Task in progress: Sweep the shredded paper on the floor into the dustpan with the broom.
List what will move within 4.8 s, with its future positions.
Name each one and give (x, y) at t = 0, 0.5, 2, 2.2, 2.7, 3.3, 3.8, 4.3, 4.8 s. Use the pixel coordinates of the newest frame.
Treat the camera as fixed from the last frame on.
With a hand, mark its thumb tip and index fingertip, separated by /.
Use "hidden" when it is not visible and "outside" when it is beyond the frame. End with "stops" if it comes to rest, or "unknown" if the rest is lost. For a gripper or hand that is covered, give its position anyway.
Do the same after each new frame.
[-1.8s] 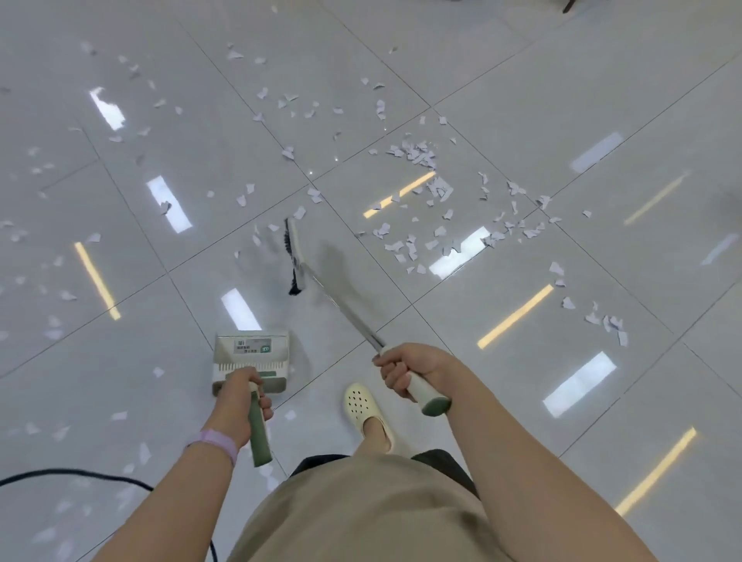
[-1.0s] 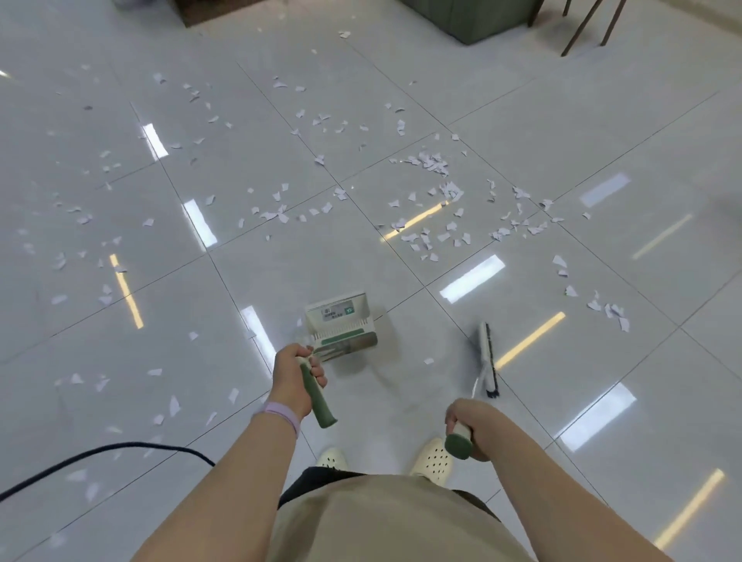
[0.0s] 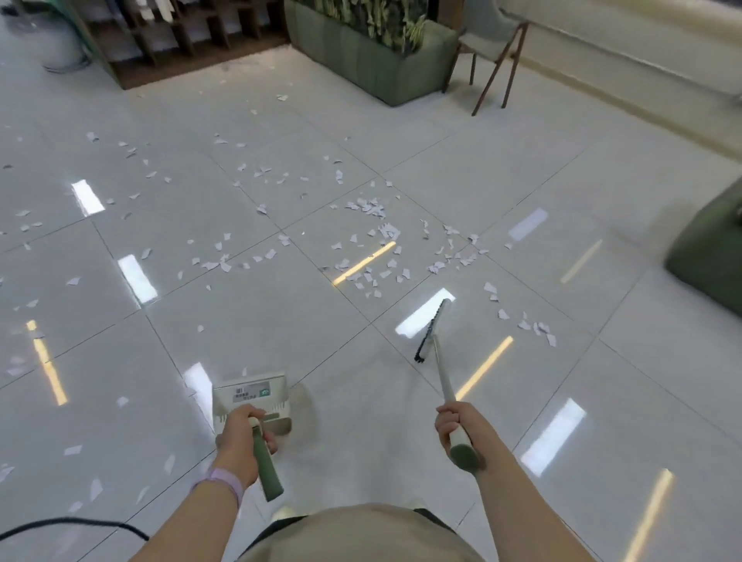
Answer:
white and green broom: (442, 365) (621, 362) (543, 217) (507, 196) (546, 166) (626, 171) (605, 163) (514, 137) (528, 97)
long-handled white and green dustpan: (252, 408) (489, 325) (501, 218) (477, 211) (468, 201) (525, 187) (514, 181) (502, 170) (502, 149)
shredded white paper scraps: (385, 238) (385, 238) (385, 238) (477, 157) (392, 211) (392, 211) (392, 211) (403, 192) (414, 172)
left hand: (263, 418)/(264, 413) (473, 329)/(473, 328) (486, 229)/(490, 227) (472, 234)/(477, 229) (487, 215)/(480, 214) (530, 197)/(525, 196) (505, 182)/(509, 183) (500, 178)/(504, 174) (509, 158)/(507, 158)
right hand: (437, 415)/(450, 412) (590, 405)/(597, 401) (534, 245)/(534, 237) (524, 222)/(529, 214) (563, 190)/(570, 183) (625, 193)/(625, 191) (601, 181)/(600, 178) (533, 152)/(537, 145) (532, 115)/(534, 115)

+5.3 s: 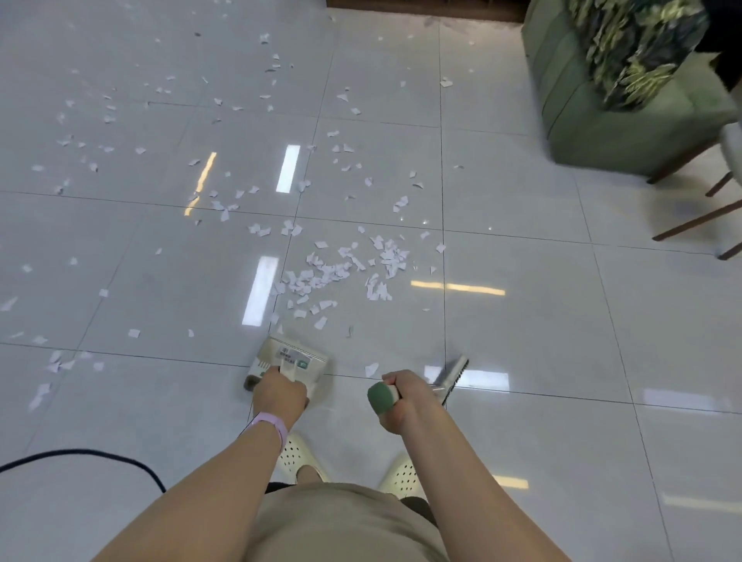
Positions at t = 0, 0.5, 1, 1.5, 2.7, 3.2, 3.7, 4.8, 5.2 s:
white and green broom: (438, 390) (236, 304) (264, 234) (454, 232) (267, 153) (340, 198) (214, 206) (402, 116) (471, 171)
long-handled white and green dustpan: (288, 369) (186, 375) (176, 299) (302, 255) (224, 202) (213, 205) (129, 222) (286, 173) (345, 148)
shredded white paper scraps: (339, 271) (319, 262) (218, 210) stops
left hand: (290, 389)/(292, 382) (149, 396)/(148, 397) (181, 327)/(183, 320) (275, 278)/(280, 274) (205, 218)/(208, 217) (195, 218)/(197, 220) (111, 251)/(112, 259) (264, 183)/(265, 185) (310, 160)/(310, 165)
right hand: (381, 389)/(385, 381) (241, 344)/(261, 336) (276, 290)/(279, 280) (407, 240)/(409, 235) (303, 205)/(302, 202) (321, 225)/(321, 222) (186, 231)/(184, 219) (374, 175)/(374, 171) (451, 192)/(451, 193)

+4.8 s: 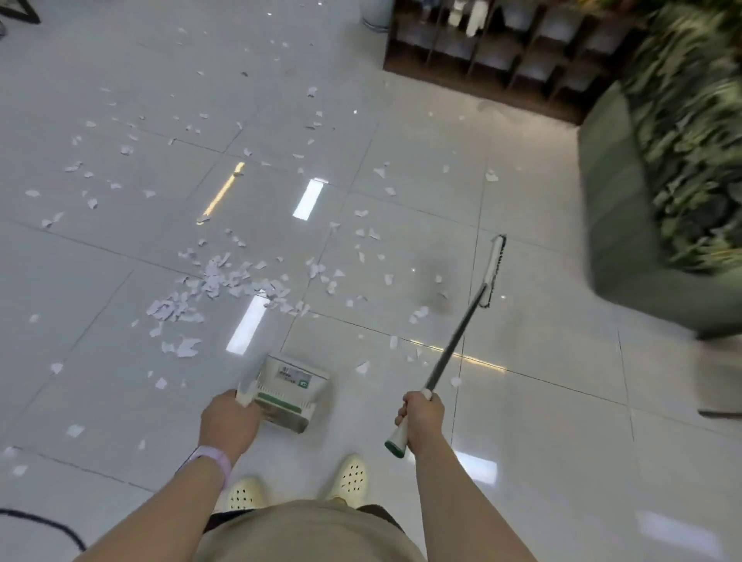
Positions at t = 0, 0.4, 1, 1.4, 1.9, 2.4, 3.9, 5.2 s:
white and green broom: (460, 330) (539, 428) (327, 317) (357, 311) (523, 347) (469, 292) (584, 208) (519, 157)
long-handled white and green dustpan: (289, 393) (377, 367) (284, 382) (280, 369) (380, 336) (391, 285) (470, 203) (454, 204)
shredded white paper scraps: (218, 287) (218, 287) (245, 270) (212, 283) stops
left hand: (254, 407)/(254, 415) (325, 382)/(324, 394) (245, 407)/(248, 416) (241, 395)/(245, 400) (357, 334)/(359, 341) (363, 282)/(360, 287) (450, 216)/(455, 217) (433, 210)/(436, 214)
right hand: (407, 405)/(408, 398) (506, 454)/(505, 449) (346, 362)/(359, 356) (353, 349)/(367, 343) (489, 366)/(491, 362) (449, 319)/(449, 316) (563, 237)/(565, 234) (506, 175)/(511, 178)

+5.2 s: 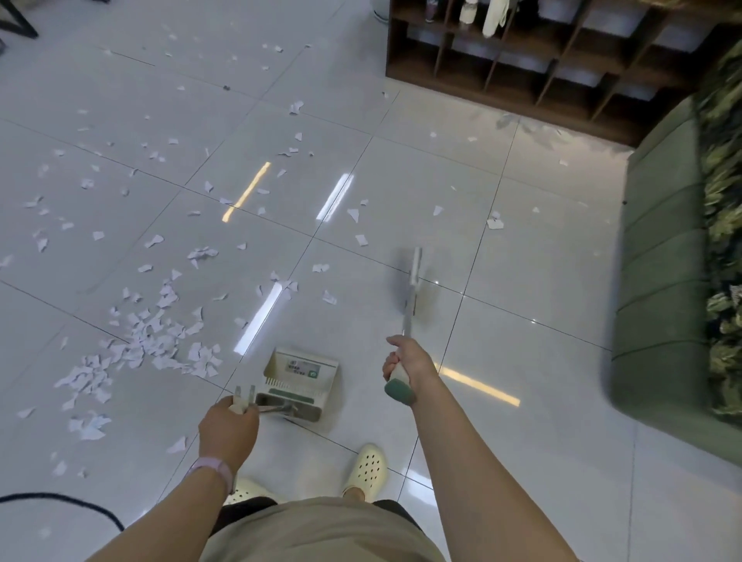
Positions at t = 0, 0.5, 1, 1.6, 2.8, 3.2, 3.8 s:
white and green broom: (409, 315) (432, 355) (217, 262) (250, 203) (537, 177) (579, 128) (671, 135)
long-handled white and green dustpan: (297, 386) (303, 359) (209, 320) (199, 265) (459, 158) (479, 120) (546, 136)
left hand: (249, 407)/(253, 415) (263, 386)/(265, 396) (187, 342)/(193, 335) (194, 274)/(198, 275) (437, 163)/(441, 160) (497, 123)/(497, 127) (541, 132)/(538, 136)
right hand: (383, 347)/(389, 353) (387, 382)/(388, 377) (215, 302)/(235, 294) (259, 241)/(270, 236) (509, 197)/(508, 193) (548, 150)/(545, 144) (638, 153)/(636, 148)

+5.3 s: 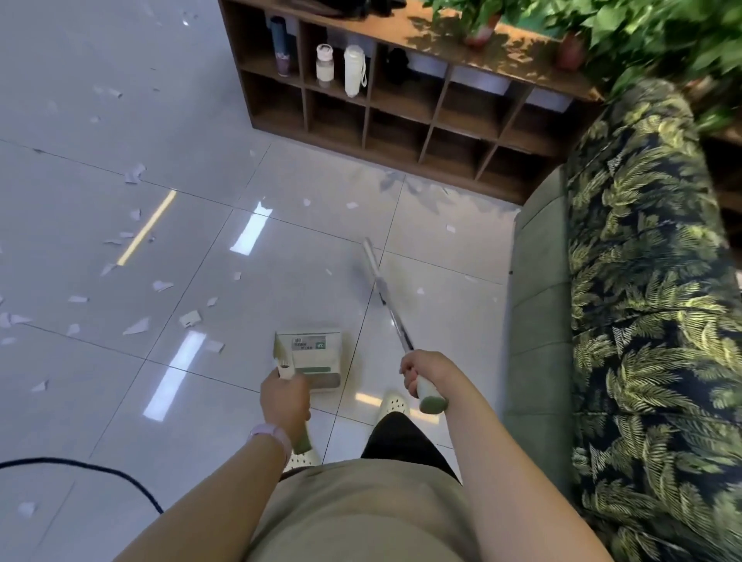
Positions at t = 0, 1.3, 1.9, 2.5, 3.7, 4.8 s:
white and green broom: (394, 315) (471, 226) (525, 266) (517, 206) (307, 211) (478, 144)
long-handled white and green dustpan: (307, 362) (436, 275) (436, 281) (450, 259) (312, 259) (412, 150)
left hand: (301, 381)/(296, 366) (412, 289)/(412, 292) (405, 301)/(406, 301) (424, 270)/(425, 270) (295, 263)/(297, 261) (384, 164)/(384, 167)
right hand: (406, 375)/(406, 368) (482, 266)/(479, 267) (519, 302)/(515, 303) (524, 251)/(522, 247) (344, 248)/(342, 248) (474, 174)/(468, 181)

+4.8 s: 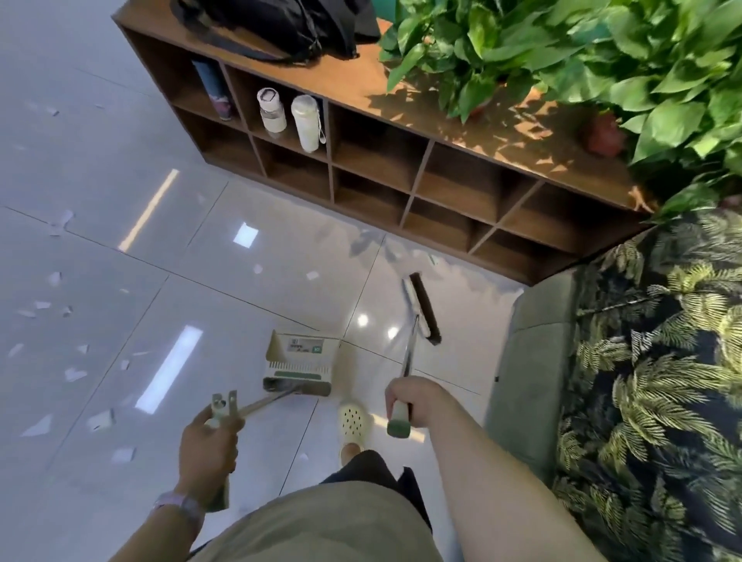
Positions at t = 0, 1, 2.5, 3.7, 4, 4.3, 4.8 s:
white and green broom: (412, 345) (358, 259) (249, 279) (153, 164) (58, 172) (7, 166) (135, 156)
long-handled white and green dustpan: (299, 366) (213, 321) (50, 331) (71, 291) (60, 276) (46, 295) (52, 332)
left hand: (236, 416)/(239, 415) (183, 373)/(183, 372) (85, 370)/(84, 355) (78, 331)/(75, 328) (54, 340)/(67, 345) (14, 365)/(62, 362) (58, 401)/(62, 409)
right hand: (390, 414)/(387, 410) (366, 302)/(364, 296) (256, 327)/(252, 318) (137, 204)/(131, 193) (73, 213)/(63, 203) (75, 192)/(64, 178) (167, 197)/(159, 198)

